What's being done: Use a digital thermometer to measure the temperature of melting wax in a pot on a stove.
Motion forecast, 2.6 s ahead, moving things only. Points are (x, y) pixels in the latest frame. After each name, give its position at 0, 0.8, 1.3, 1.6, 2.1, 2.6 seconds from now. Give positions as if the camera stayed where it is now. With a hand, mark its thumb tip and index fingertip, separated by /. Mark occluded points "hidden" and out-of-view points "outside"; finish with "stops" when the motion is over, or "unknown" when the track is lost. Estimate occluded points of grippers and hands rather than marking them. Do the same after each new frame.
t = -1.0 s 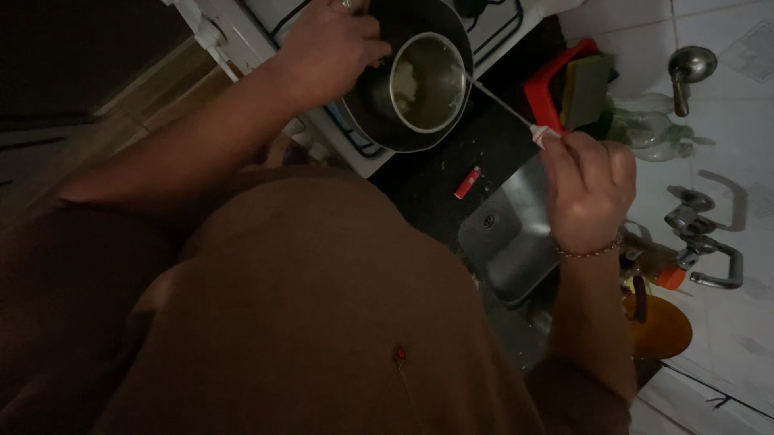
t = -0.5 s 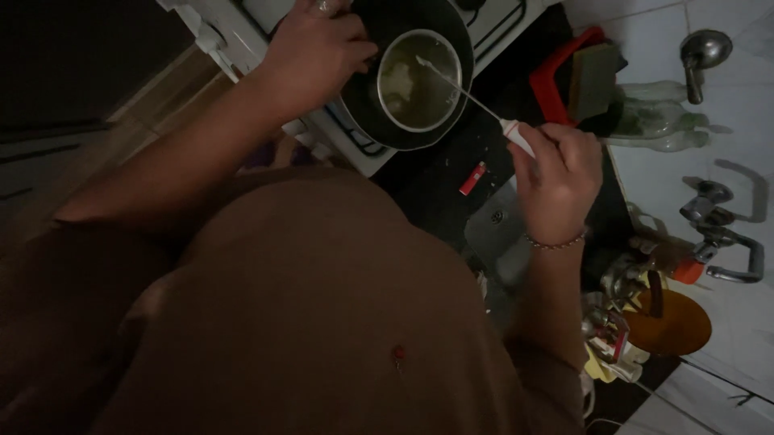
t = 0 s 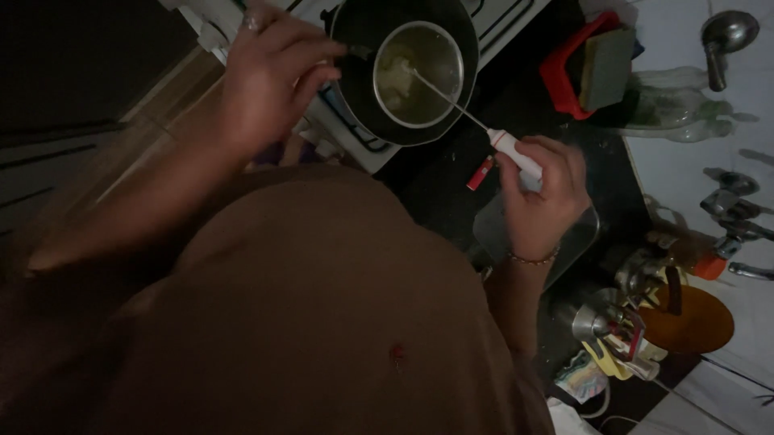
white digital probe thermometer: (499, 140) (501, 122) (471, 120) (439, 119) (443, 120) (498, 107)
left hand: (331, 69)/(333, 53) (348, 69)/(356, 33) (347, 61)/(360, 44) (352, 62)/(361, 46) (345, 66)/(356, 42) (349, 73)/(356, 42)
right hand: (498, 150)/(524, 143) (507, 133)/(542, 126) (465, 125)/(495, 123) (429, 125)/(454, 124) (433, 125)/(458, 122) (498, 117)/(526, 114)

